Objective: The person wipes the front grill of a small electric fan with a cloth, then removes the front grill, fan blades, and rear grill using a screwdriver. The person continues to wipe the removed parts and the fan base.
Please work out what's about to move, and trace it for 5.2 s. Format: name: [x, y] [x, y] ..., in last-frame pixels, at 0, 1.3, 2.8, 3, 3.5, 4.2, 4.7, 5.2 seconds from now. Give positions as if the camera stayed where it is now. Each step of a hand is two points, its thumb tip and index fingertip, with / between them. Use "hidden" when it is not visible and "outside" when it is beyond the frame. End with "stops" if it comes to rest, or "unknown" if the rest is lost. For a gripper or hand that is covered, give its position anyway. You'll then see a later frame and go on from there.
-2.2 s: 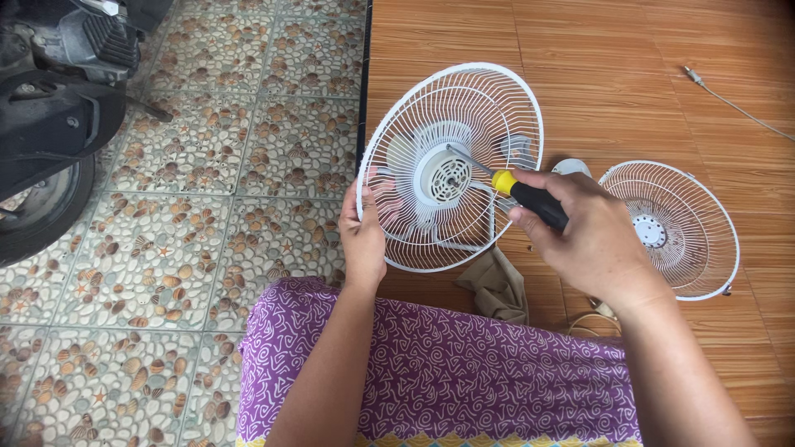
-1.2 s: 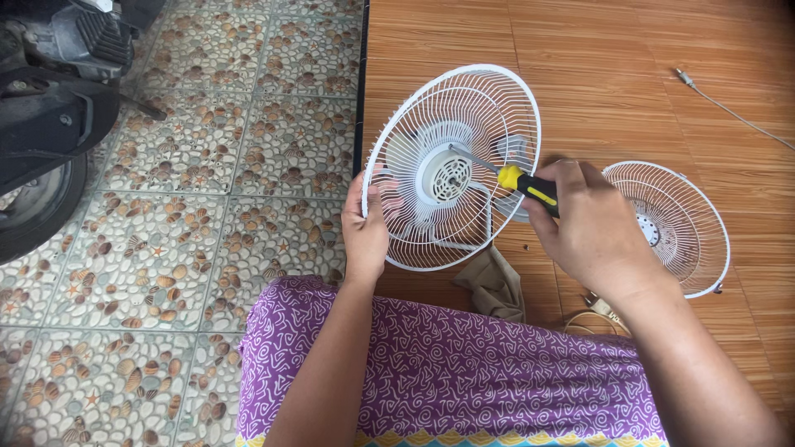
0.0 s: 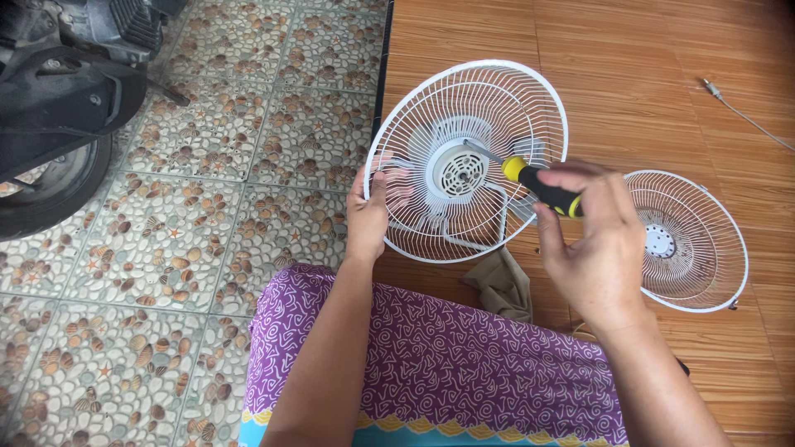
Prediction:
right hand: [539, 202]/[552, 176] [536, 194]/[558, 162] [536, 196]/[572, 162] [535, 197]/[556, 170] [545, 201]/[575, 169] [542, 200]/[555, 170] [542, 211]/[561, 175] [546, 205]/[567, 166]

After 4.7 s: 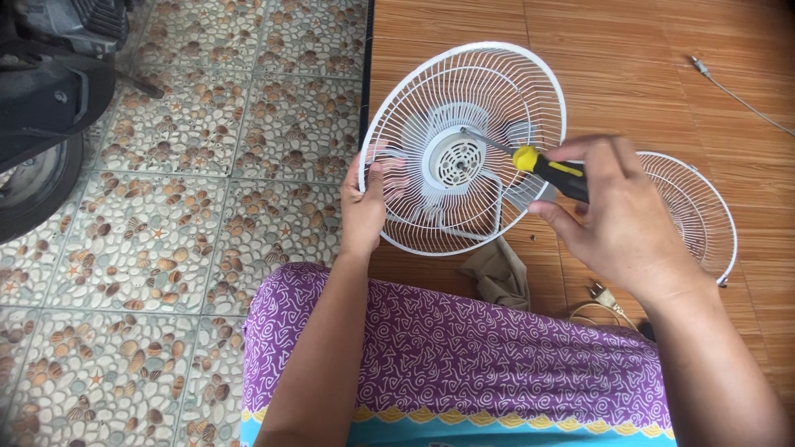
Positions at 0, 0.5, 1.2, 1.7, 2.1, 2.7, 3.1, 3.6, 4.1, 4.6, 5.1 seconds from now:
yellow and black screwdriver: [533, 161] [531, 163] [534, 163] [533, 156] [531, 167] [531, 163] [531, 173] [538, 168] [539, 168] [538, 170] [593, 134]
right hand: [543, 201]/[563, 163] [547, 195]/[568, 153] [549, 188]/[565, 160] [548, 186]/[578, 154] [546, 207]/[553, 170] [565, 198]/[547, 171] [544, 202]/[573, 171] [550, 207]/[556, 169] [559, 203]/[549, 177] [564, 200]/[562, 167] [598, 181]/[586, 161]

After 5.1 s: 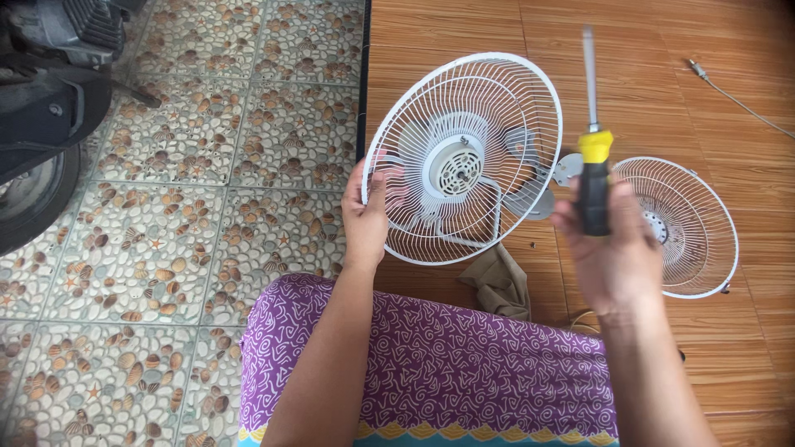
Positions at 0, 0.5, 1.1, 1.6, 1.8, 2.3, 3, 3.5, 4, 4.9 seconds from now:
yellow and black screwdriver: [595, 144] [512, 126] [508, 122] [585, 166] [605, 216] [565, 228] [584, 228] [499, 274] [500, 246] [500, 209]
white rear fan grill: [460, 163] [467, 163] [465, 163] [460, 157] [454, 152] [439, 148] [441, 155] [443, 146] [457, 126] [455, 122]
fan motor on wire stand: [458, 174] [458, 174] [458, 174] [462, 169] [462, 166] [443, 163] [454, 165] [450, 163] [466, 148] [443, 169]
small dark screw: [463, 140] [470, 140] [467, 137] hidden hidden hidden [538, 237] stops
left hand: [380, 171]/[383, 153] [388, 172]/[392, 156] [388, 173]/[391, 156] [389, 171]/[386, 151] [389, 175]/[372, 152] [474, 245]/[460, 247] [458, 232]/[444, 226] [426, 233]/[428, 226] [441, 223]/[438, 206] [447, 224]/[438, 202]
right hand: [600, 191]/[588, 170] [475, 144]/[492, 146] [467, 138]/[481, 138] [543, 166]/[547, 165] [569, 208]/[571, 208] [543, 229]/[544, 238] [554, 232]/[565, 223] [499, 298]/[510, 256] [503, 277]/[512, 229] [512, 234]/[513, 198]

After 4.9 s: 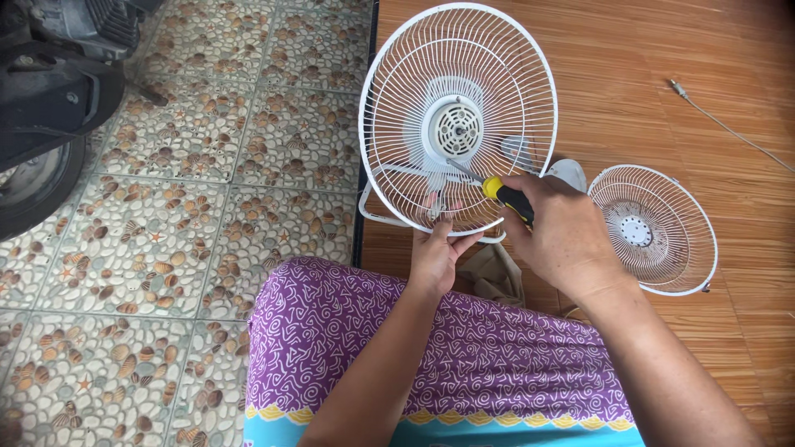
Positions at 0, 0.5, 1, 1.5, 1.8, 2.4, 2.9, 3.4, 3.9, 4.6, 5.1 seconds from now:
yellow and black screwdriver: [497, 190] [498, 187] [495, 187] [496, 182] [498, 170] [497, 176] [487, 175] [488, 176] [500, 171] [490, 185] [496, 180]
right hand: [507, 213]/[509, 181] [510, 208]/[510, 177] [508, 210]/[506, 177] [507, 203]/[505, 174] [501, 186]/[516, 159] [512, 202]/[534, 157] [511, 203]/[507, 166] [502, 205]/[508, 168] [517, 188]/[537, 157] [514, 210]/[506, 172] [517, 205]/[515, 175]

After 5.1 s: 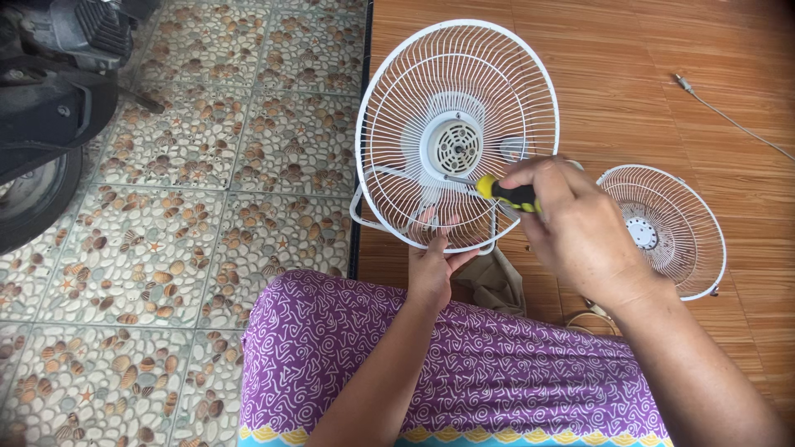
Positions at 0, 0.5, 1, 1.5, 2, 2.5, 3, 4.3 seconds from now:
yellow and black screwdriver: [494, 189] [504, 184] [498, 184] [501, 183] [486, 208] [495, 203] [490, 187] [488, 190]
right hand: [517, 215]/[514, 184] [528, 195]/[558, 167] [506, 209]/[532, 175] [504, 204]/[537, 159] [502, 236]/[507, 190] [496, 215]/[533, 188] [493, 214]/[517, 178] [513, 209]/[503, 185]

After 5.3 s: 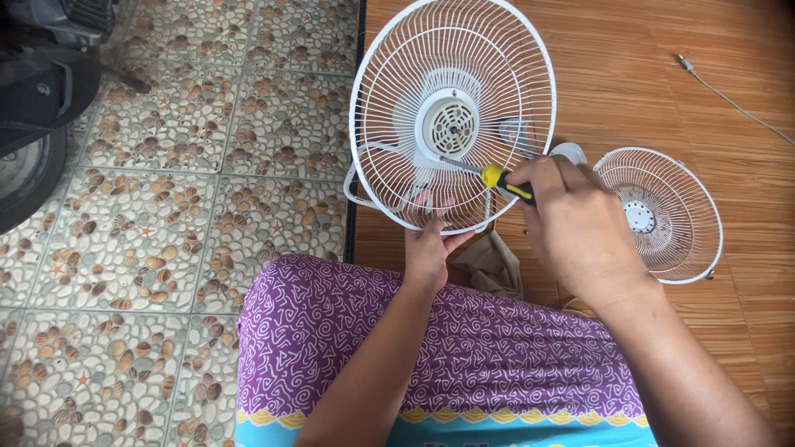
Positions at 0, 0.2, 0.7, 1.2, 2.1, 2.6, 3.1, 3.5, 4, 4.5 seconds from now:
yellow and black screwdriver: [497, 178] [491, 178] [495, 171] [498, 180] [478, 186] [484, 184] [487, 188] [501, 200] [514, 205] [574, 228]
right hand: [518, 203]/[522, 174] [512, 197]/[524, 162] [505, 194]/[528, 154] [508, 201]/[527, 166] [498, 219]/[491, 184] [509, 214]/[500, 185] [499, 214]/[508, 189] [509, 225]/[524, 203] [527, 229]/[547, 214] [611, 255]/[616, 244]

